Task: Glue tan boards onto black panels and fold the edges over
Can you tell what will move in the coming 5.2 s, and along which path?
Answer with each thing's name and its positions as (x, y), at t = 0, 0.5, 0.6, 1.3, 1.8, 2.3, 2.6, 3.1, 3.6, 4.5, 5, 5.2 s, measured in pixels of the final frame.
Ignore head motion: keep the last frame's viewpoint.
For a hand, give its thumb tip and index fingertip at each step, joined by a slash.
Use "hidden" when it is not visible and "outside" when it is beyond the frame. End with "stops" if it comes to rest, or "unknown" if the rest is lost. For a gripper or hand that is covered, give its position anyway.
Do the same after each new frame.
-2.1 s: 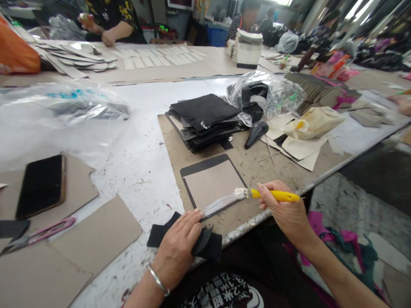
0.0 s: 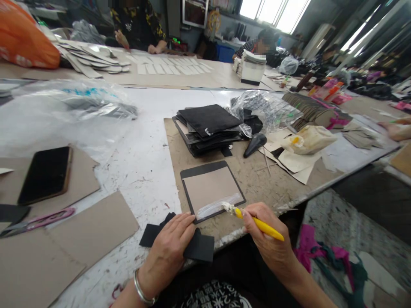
yellow-handled glue brush: (254, 222) (275, 225) (276, 228) (267, 249) (259, 203) (252, 200) stops
bunch of black strips: (177, 240) (187, 246) (181, 229) (193, 262) (185, 206) (188, 198) (189, 198) (189, 197) (189, 196) (192, 201) stops
single black strip: hidden hidden (203, 292) (229, 259) (219, 208) (219, 204) stops
left hand: (181, 237)/(198, 229) (188, 235)/(197, 230) (198, 232)/(203, 240) (216, 270)/(216, 288) (198, 214)/(194, 229) (200, 208)/(196, 219) (200, 209)/(197, 217) (198, 209)/(197, 219) (199, 210)/(198, 218) (199, 209)/(198, 213) stops
right hand: (252, 210)/(249, 215) (268, 216)/(262, 224) (266, 218)/(258, 226) (248, 239)/(249, 247) (246, 197)/(247, 201) (243, 196)/(244, 197) stops

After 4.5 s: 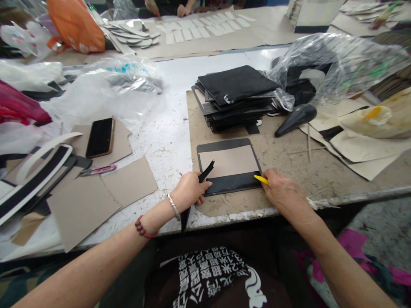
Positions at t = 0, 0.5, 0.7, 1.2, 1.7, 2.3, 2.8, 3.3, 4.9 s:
bunch of black strips: (204, 175) (204, 175) (205, 175) (205, 175) (205, 174) (205, 175) (207, 173) (207, 174) (213, 172)
left hand: (210, 184)/(209, 187) (209, 184)/(209, 186) (209, 184)/(209, 186) (210, 184)/(209, 186) (210, 184)/(209, 186) (210, 184)/(209, 186) (210, 184)/(208, 187) (210, 184)/(209, 188) (206, 187)/(206, 179)

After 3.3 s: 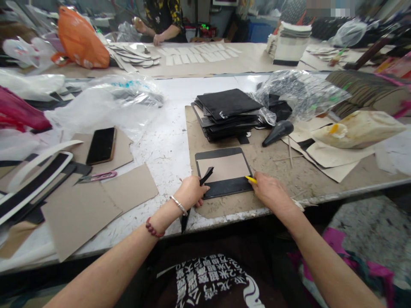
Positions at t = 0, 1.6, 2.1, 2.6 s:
yellow-handled glue brush: (263, 184) hidden (300, 200) (338, 132)
black panel with tan board: (223, 170) (223, 170) (247, 182) (285, 82)
bunch of black strips: (205, 178) (210, 176) (205, 179) (195, 178)
single black strip: (227, 187) (230, 186) (247, 201) (285, 109)
left hand: (208, 187)/(206, 192) (204, 190)/(203, 183) (205, 190)/(206, 189) (203, 181)/(200, 185)

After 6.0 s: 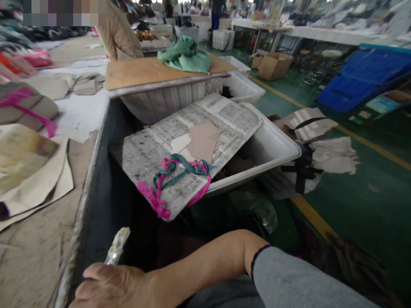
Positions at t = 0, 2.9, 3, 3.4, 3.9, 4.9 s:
yellow-handled glue brush: hidden (45, 257) (44, 256) (104, 237) (166, 211) (201, 205)
bunch of black strips: hidden outside outside hidden hidden (180, 232)

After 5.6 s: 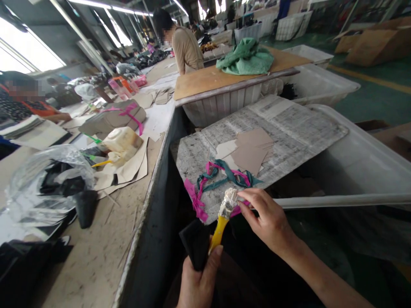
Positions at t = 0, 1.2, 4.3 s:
yellow-handled glue brush: (222, 224) (213, 236) hidden
bunch of black strips: (196, 244) (204, 278) hidden
left hand: (222, 246)/(217, 240) (205, 276)/(205, 261) unknown
right hand: (244, 205)/(237, 196) (232, 206)/(229, 210) (267, 255)/(269, 261)

